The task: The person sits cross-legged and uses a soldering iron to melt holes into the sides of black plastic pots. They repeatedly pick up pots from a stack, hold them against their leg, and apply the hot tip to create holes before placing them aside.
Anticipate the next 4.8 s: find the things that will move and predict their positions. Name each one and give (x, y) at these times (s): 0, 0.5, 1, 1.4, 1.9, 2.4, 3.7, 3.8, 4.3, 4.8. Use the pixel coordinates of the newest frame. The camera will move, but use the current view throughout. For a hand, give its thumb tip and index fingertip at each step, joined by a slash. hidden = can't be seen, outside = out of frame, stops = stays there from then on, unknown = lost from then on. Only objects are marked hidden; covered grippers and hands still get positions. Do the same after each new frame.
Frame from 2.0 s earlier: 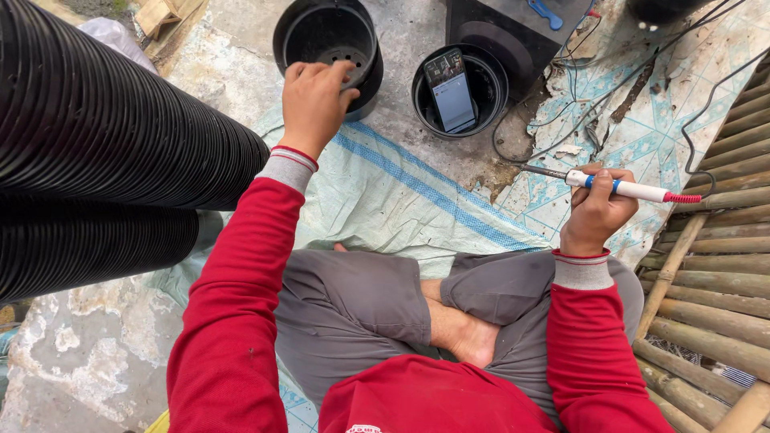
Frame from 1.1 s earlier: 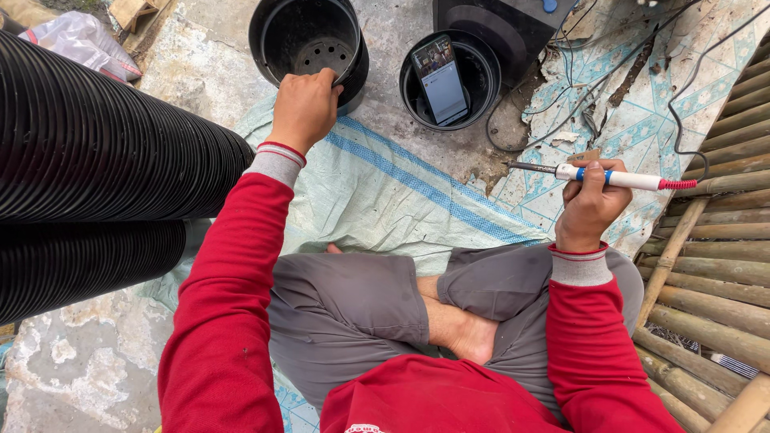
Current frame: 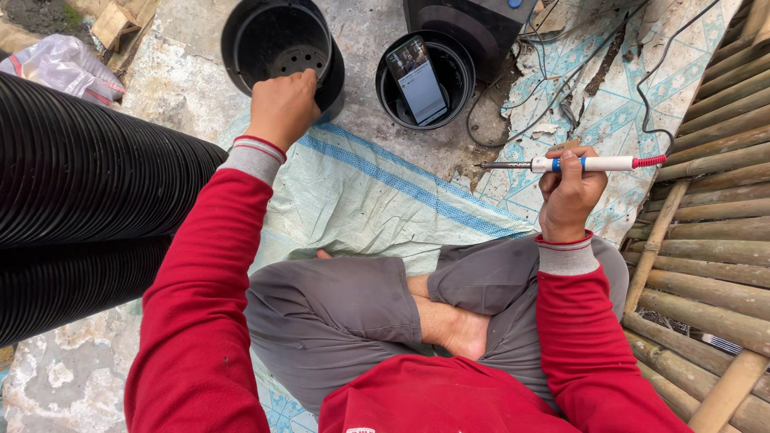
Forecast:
white, blue and red soldering iron: (569, 165) (570, 164) (519, 225) (479, 229) (509, 182) (543, 207) (512, 221) (507, 220) (506, 220) (496, 212)
dark grey plastic pot with small rim holes: (282, 48) (247, 40) (398, 216) (424, 254) (450, 225) (433, 200) stops
black plastic pot: hidden (274, 59) (445, 231) (445, 294) (453, 267) (434, 235) stops
left hand: (309, 94)/(306, 87) (285, 90)/(279, 83) (416, 260)/(400, 230) (440, 314)/(428, 281) (436, 215)/(424, 225) (412, 176)/(412, 192) (418, 177)/(416, 196) stops
right hand: (570, 150)/(559, 159) (573, 149)/(561, 158) (529, 225)/(523, 198) (476, 222)/(472, 206) (504, 173)/(499, 170) (530, 193)/(529, 197) (494, 206)/(494, 210) (492, 207)/(492, 210) (492, 208)/(492, 210) (478, 200)/(480, 207)

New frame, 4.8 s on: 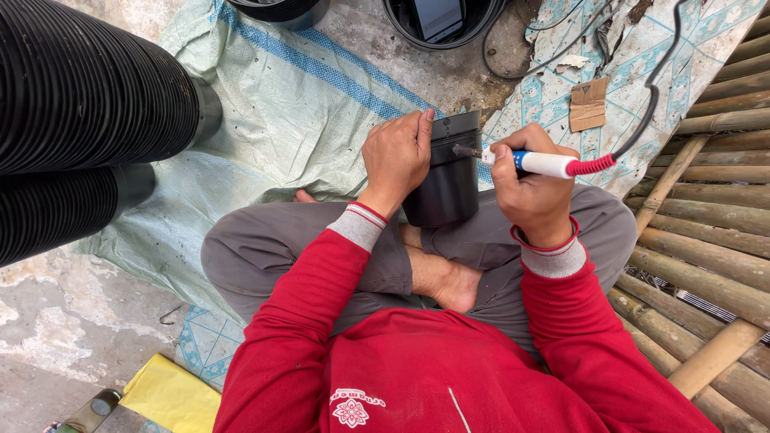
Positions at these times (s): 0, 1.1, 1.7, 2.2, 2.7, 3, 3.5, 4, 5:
white, blue and red soldering iron: (520, 160) (604, 134) (565, 118) (552, 120) (562, 157) (537, 169) (523, 169) (520, 172) (496, 165)
dark grey plastic pot with small rim holes: (442, 137) (441, 130) (470, 148) (462, 143) (444, 137) stops
black plastic pot: (439, 180) (438, 176) (460, 198) (453, 193) (441, 178) stops
left hand: (430, 112)/(422, 131) (413, 108)/(407, 129) (410, 135)/(429, 109) (442, 135)/(425, 150) (423, 113)/(412, 136) stops
right hand: (500, 145)/(502, 153) (598, 117)/(588, 118) (564, 108)/(552, 101) (549, 113)/(546, 103) (559, 144)/(552, 141) (530, 157)/(523, 155) (514, 158)/(508, 157) (510, 159)/(506, 159) (481, 154)/(480, 154)

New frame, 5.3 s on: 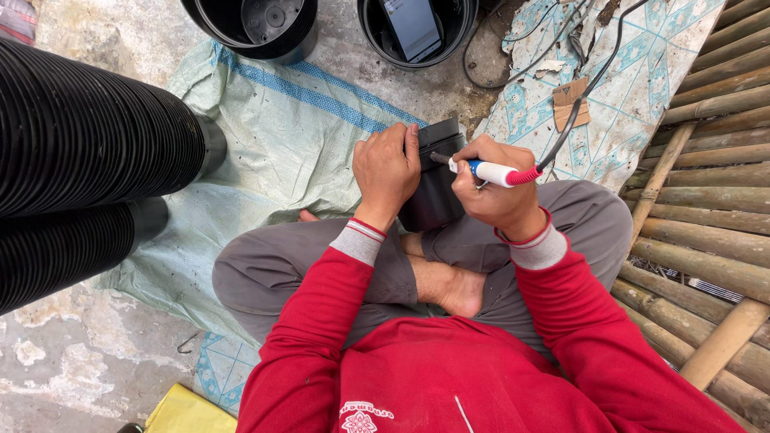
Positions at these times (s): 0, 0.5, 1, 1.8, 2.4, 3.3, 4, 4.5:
white, blue and red soldering iron: (476, 167) (541, 101) (524, 129) (522, 171) (509, 171) (489, 169) (484, 168) (702, 176)
dark grey plastic pot with small rim holes: (432, 144) (446, 141) (456, 159) (433, 142) (434, 144) (435, 146) (434, 145) (381, 123)
black plastic pot: (431, 186) (448, 200) (454, 209) (433, 185) (434, 185) (433, 188) (433, 187) (419, 161)
left hand: (415, 125)/(404, 147) (374, 126)/(388, 147) (426, 172)/(433, 145) (411, 125)/(400, 145) (414, 126)/(403, 147) (414, 129)/(404, 150) (417, 129)/(405, 148) (321, 124)/(345, 119)
right hand: (465, 160)/(465, 160) (559, 96)/(537, 87) (521, 119)/(517, 111) (509, 154)/(506, 160) (496, 155)/(495, 160) (472, 154)/(476, 159) (471, 157)/(478, 162) (738, 162)/(695, 180)

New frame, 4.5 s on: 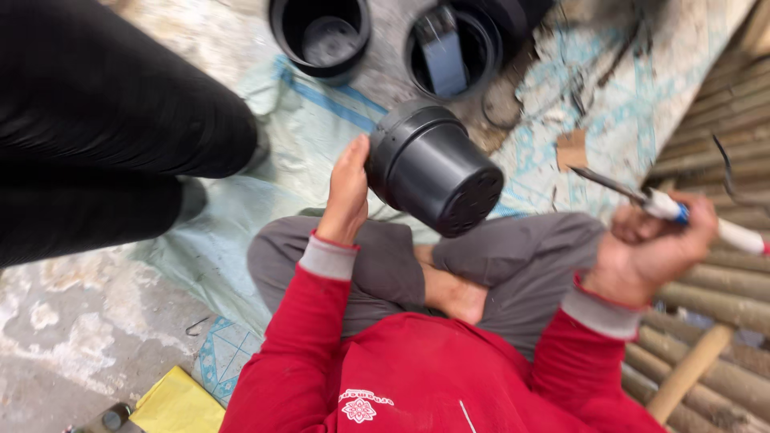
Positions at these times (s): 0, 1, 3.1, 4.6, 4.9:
white, blue and red soldering iron: (679, 213) (662, 195) hidden (636, 113) (628, 113)
dark grey plastic pot with small rim holes: (415, 142) outside (242, 75) outside outside
black plastic pot: (443, 177) outside hidden hidden hidden
left hand: (366, 136)/(385, 135) outside (294, 157)/(311, 135) (337, 30)/(326, 33) (334, 37)/(325, 42)
right hand: (707, 203)/(673, 216) (680, 185)/(648, 196) unknown

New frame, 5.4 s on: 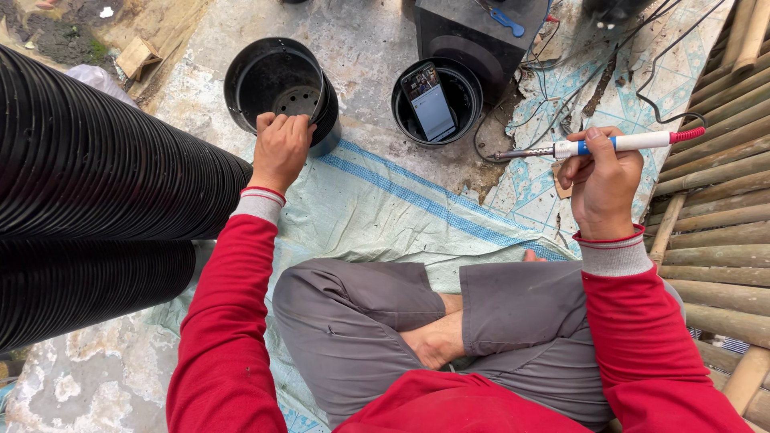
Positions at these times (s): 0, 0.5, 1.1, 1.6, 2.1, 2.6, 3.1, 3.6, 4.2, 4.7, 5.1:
white, blue and red soldering iron: (596, 146) (602, 144) (594, 146) (530, 157) (510, 166) (450, 202) (386, 152) (488, 150) (574, 197) (562, 193) (542, 207)
dark grey plastic pot with small rim holes: (277, 87) (262, 84) (266, 105) (305, 160) (350, 173) (308, 185) (284, 120) (299, 154) (430, 219) (438, 206) (448, 208)
short stack of black plastic pots: (310, 118) (312, 110) (327, 123) (363, 171) (430, 189) (397, 194) (355, 147) (348, 150) (340, 153) stops
black plastic pot: hidden hidden hidden hidden hidden (349, 187) (331, 136) (365, 151) (445, 259) (448, 241) (449, 242)
left hand: (316, 121)/(307, 123) (307, 127)/(299, 122) (309, 159)/(297, 160) (318, 188)/(298, 185) (353, 210)/(339, 211) (324, 214)/(309, 217) (333, 167)/(323, 166) (329, 217)/(310, 215) (441, 264)/(430, 229) (445, 227)/(430, 184) (444, 201)/(435, 194)
right hand: (596, 131)/(581, 141) (603, 130)/(587, 138) (596, 132)/(580, 141) (519, 169)/(520, 141) (468, 244)/(510, 145) (419, 244)/(443, 185) (355, 181)/(379, 120) (456, 181)/(482, 134) (575, 194)/(567, 176) (564, 186)/(551, 184) (542, 198)/(533, 197)

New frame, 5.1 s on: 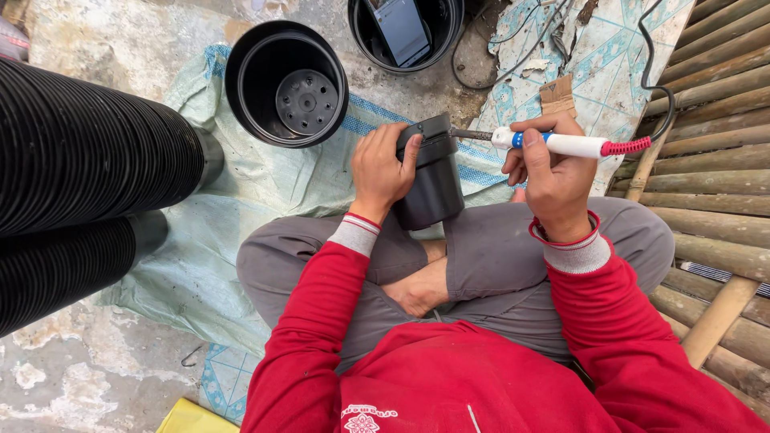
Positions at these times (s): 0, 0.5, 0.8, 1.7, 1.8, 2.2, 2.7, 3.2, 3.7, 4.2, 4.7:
white, blue and red soldering iron: (532, 141) (566, 190) (540, 247) (593, 87) (568, 98) (534, 137) (521, 151) (510, 152) (503, 154) (488, 146) (479, 151)
dark grey plastic pot with small rim holes: (422, 146) (474, 257) (447, 291) (425, 140) (424, 140) (423, 138) (424, 139) stops
black plastic pot: (426, 185) (479, 318) (462, 355) (428, 182) stops
left hand: (418, 138)/(407, 129) (393, 237)/(400, 244) (359, 327)/(382, 298) (412, 131)/(407, 129) (410, 128)/(409, 124) (407, 125)/(415, 119) (410, 124)/(419, 117) (412, 124)/(420, 119) stops
right hand: (532, 130)/(521, 129) (587, 189)/(563, 169) (557, 250)/(528, 228) (595, 79)/(581, 85) (566, 87)/(554, 89) (530, 128)/(525, 127) (503, 142)/(510, 142) (493, 143)/(499, 142) (483, 144)/(492, 145) (468, 141)/(480, 145) (464, 145)/(475, 148)

